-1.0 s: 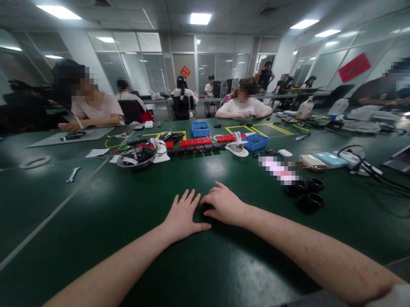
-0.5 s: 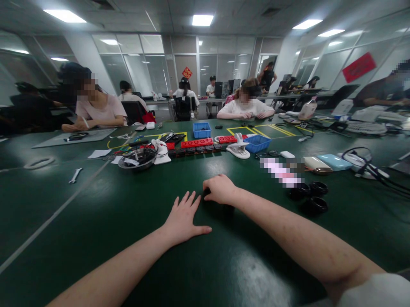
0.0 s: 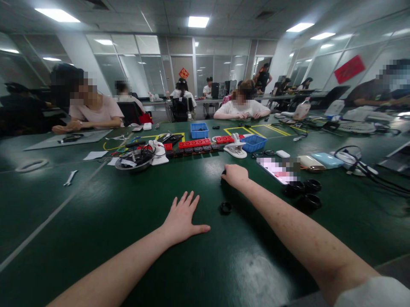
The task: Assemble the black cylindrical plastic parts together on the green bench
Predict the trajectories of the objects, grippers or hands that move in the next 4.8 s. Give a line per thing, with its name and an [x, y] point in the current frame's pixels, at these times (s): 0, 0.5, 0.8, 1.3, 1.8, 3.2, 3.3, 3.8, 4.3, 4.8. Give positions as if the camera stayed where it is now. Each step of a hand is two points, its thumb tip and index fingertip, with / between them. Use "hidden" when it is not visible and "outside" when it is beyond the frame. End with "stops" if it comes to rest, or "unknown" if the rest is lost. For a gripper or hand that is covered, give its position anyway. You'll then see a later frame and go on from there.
small black plastic cylinder: [224, 176] [257, 193] [285, 225] [339, 246] [330, 208] [328, 203] stops
right hand: [224, 176]/[226, 172] [253, 194]/[258, 194] [278, 226]/[280, 221] [337, 250]/[332, 241] [327, 207]/[327, 201] [327, 202]/[325, 198] [324, 204]/[324, 199] [337, 199]/[335, 197] [239, 219]/[236, 193] [222, 211]/[217, 201]

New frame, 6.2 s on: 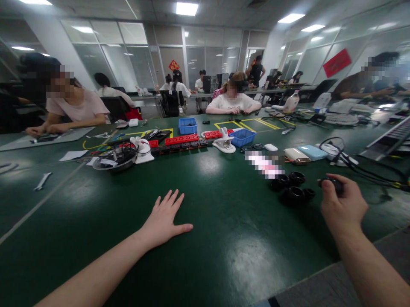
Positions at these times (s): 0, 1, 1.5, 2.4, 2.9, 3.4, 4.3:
black plastic ring cap: [332, 185] [312, 191] [313, 192] [313, 191] hidden hidden hidden
right hand: [324, 182]/[328, 175] [304, 191]/[308, 183] [303, 189]/[309, 183] [316, 183]/[315, 182] [282, 178]/[285, 174] [275, 181]/[278, 181] [277, 183]/[279, 185]

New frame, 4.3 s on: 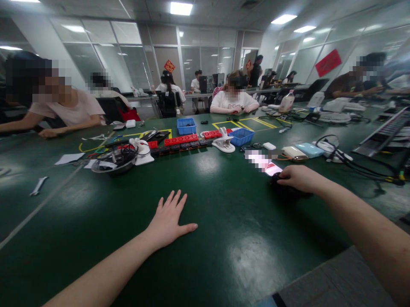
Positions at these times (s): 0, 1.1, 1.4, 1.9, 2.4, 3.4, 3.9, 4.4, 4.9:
black cylindrical plastic part: [277, 179] [185, 182] [168, 174] [155, 168] [159, 168] [159, 168] [159, 168] [163, 169] [166, 169]
right hand: [278, 181]/[279, 182] [184, 186]/[185, 181] [167, 178]/[169, 173] [151, 169]/[155, 165] [151, 163]/[158, 149] [292, 177]/[293, 177] unknown

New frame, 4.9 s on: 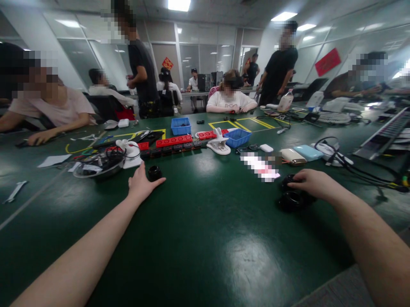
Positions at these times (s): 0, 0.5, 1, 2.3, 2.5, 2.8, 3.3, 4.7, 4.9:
black cylindrical plastic part: [288, 182] [279, 181] [243, 189] [177, 169] stops
left hand: [163, 175]/[145, 162] [189, 251]/[185, 214] [189, 252]/[187, 214] [184, 257]/[189, 217] [184, 259]/[188, 218] [164, 208]/[156, 185] [158, 178]/[153, 172] [190, 266]/[198, 242] [188, 215]/[188, 202]
right hand: [289, 182]/[292, 183] [277, 183]/[281, 185] [241, 196]/[244, 194] [176, 173]/[178, 170] [173, 171]/[175, 167] [172, 172]/[174, 167] [172, 170]/[175, 164] [263, 208]/[265, 188] [298, 196]/[302, 181]

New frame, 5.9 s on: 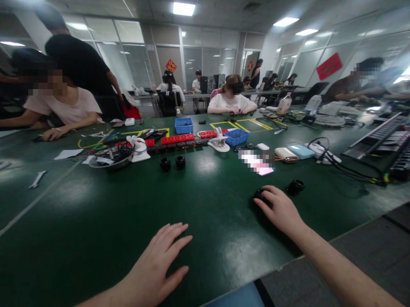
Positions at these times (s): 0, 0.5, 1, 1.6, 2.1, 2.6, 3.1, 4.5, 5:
small black plastic cylinder: [294, 188] [294, 188] [294, 188] [294, 188] [294, 188] [294, 188] [294, 188] hidden [274, 196]
black plastic ring cap: [297, 185] [297, 185] [297, 185] [297, 185] [297, 185] [297, 185] [297, 185] hidden [276, 193]
black cylindrical plastic part: [261, 197] [179, 220] [155, 199] [163, 175] stops
left hand: [181, 262]/[192, 236] [168, 275]/[163, 230] [170, 286]/[170, 231] [172, 295]/[173, 232] [176, 278]/[175, 227] [173, 276]/[175, 223] [171, 255]/[171, 214] [175, 248]/[184, 230] [174, 248]/[184, 233]
right hand: [256, 199]/[258, 200] [171, 234]/[177, 227] [148, 207]/[155, 202] [159, 182]/[162, 166] [158, 179]/[160, 168] [157, 178]/[160, 167] [155, 175]/[162, 161] unknown

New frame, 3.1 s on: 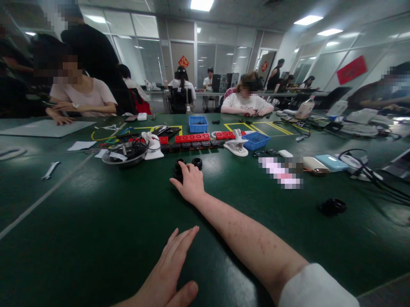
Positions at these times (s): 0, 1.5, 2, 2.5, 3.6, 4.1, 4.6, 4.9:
small black plastic cylinder: [331, 209] hidden [309, 216] [240, 209] [195, 177] stops
black plastic ring cap: [336, 205] hidden [312, 212] [242, 205] [196, 174] stops
left hand: [198, 286]/[195, 231] [202, 277]/[211, 253] [200, 276]/[211, 257] [201, 278]/[212, 262] [202, 284]/[211, 262] [202, 295]/[213, 268] [205, 292]/[213, 267] [202, 281]/[209, 248]

